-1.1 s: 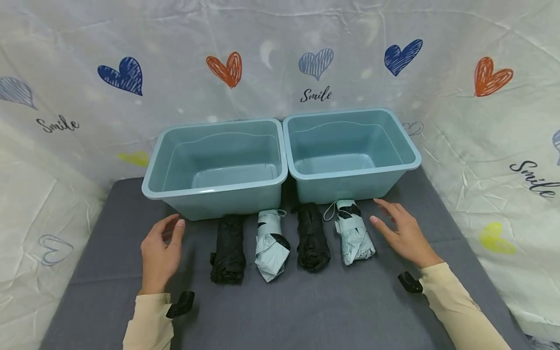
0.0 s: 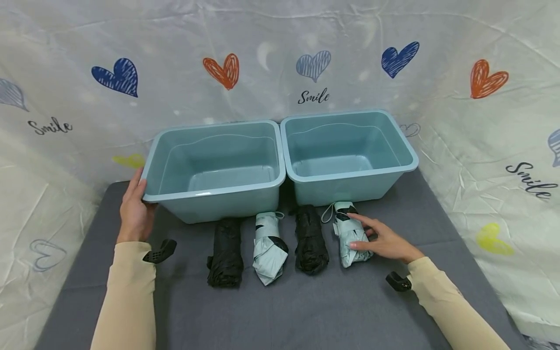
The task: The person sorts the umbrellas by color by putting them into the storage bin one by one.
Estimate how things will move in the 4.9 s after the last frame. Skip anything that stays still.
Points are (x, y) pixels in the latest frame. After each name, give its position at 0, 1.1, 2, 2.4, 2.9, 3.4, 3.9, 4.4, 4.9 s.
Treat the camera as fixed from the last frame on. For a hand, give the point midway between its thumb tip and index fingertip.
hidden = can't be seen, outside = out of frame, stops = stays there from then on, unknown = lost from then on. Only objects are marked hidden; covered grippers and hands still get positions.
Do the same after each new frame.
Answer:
light blue folded umbrella: (351, 235) (344, 236) (352, 214) (340, 171) (329, 143) (321, 139) (313, 147) (308, 154) (304, 158)
right hand: (330, 228) (316, 231) (323, 210) (313, 169) (304, 140) (296, 135) (288, 143) (283, 152) (281, 159)

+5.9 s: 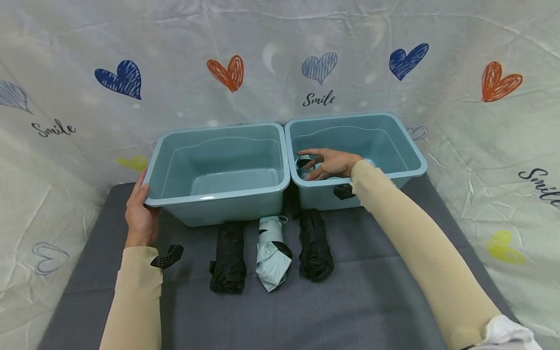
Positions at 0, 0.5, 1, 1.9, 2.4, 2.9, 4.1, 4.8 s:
right hand: (285, 165) (287, 156) (294, 151) (307, 196) (302, 221) (293, 234) (286, 236) (288, 238)

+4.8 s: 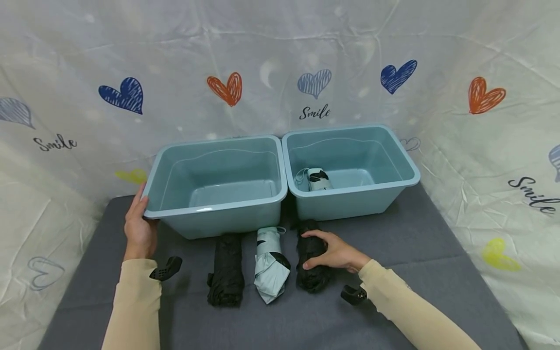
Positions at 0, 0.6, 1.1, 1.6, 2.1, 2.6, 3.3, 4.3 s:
black folded umbrella: (312, 257) (313, 249) (299, 241) (260, 208) (216, 183) (191, 176) (186, 183) (180, 191)
right hand: (286, 247) (292, 240) (281, 234) (243, 202) (199, 175) (174, 167) (165, 179) (160, 185)

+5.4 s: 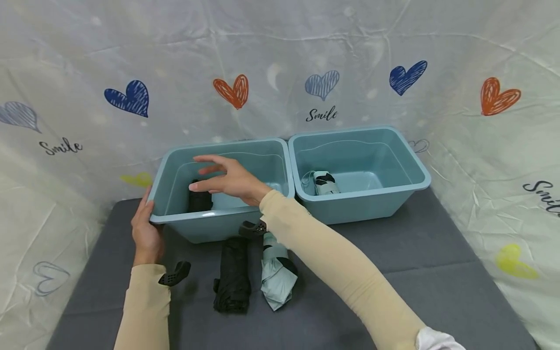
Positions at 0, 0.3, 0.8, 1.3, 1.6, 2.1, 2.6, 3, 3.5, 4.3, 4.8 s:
light blue folded umbrella: (277, 271) (277, 271) (277, 271) (277, 271) (277, 271) (278, 270) (274, 271) (276, 273) (278, 266) (309, 247) (328, 193)
right hand: (181, 173) (196, 178) (232, 205) (260, 232) (261, 245) (250, 256) (244, 258) (244, 262) (251, 248) (281, 233) (302, 178)

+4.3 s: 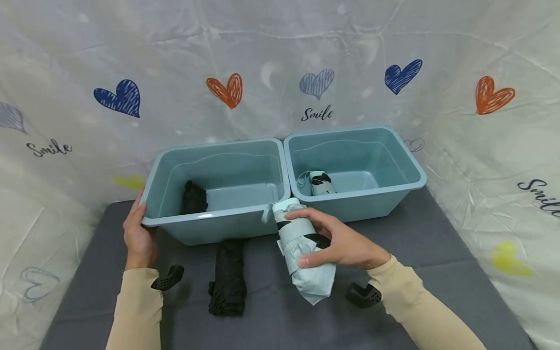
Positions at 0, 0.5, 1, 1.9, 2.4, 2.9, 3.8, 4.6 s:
light blue folded umbrella: (304, 250) (323, 194) (319, 164) (308, 173) (306, 175) (305, 183) stops
right hand: (276, 234) (297, 178) (294, 151) (280, 172) (282, 177) (283, 174) (283, 170) (252, 232)

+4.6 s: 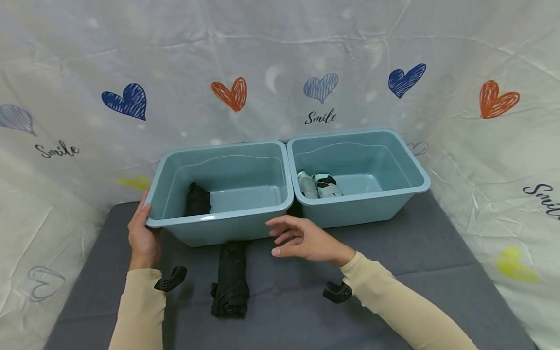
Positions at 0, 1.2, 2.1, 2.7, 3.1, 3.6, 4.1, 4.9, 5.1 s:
black folded umbrella: (231, 280) (230, 281) (225, 280) (218, 280) (206, 221) (203, 187) (204, 185) (207, 189) (209, 190)
right hand: (255, 234) (206, 264) (196, 268) (189, 267) (178, 209) (181, 172) (182, 170) (183, 185) (186, 187)

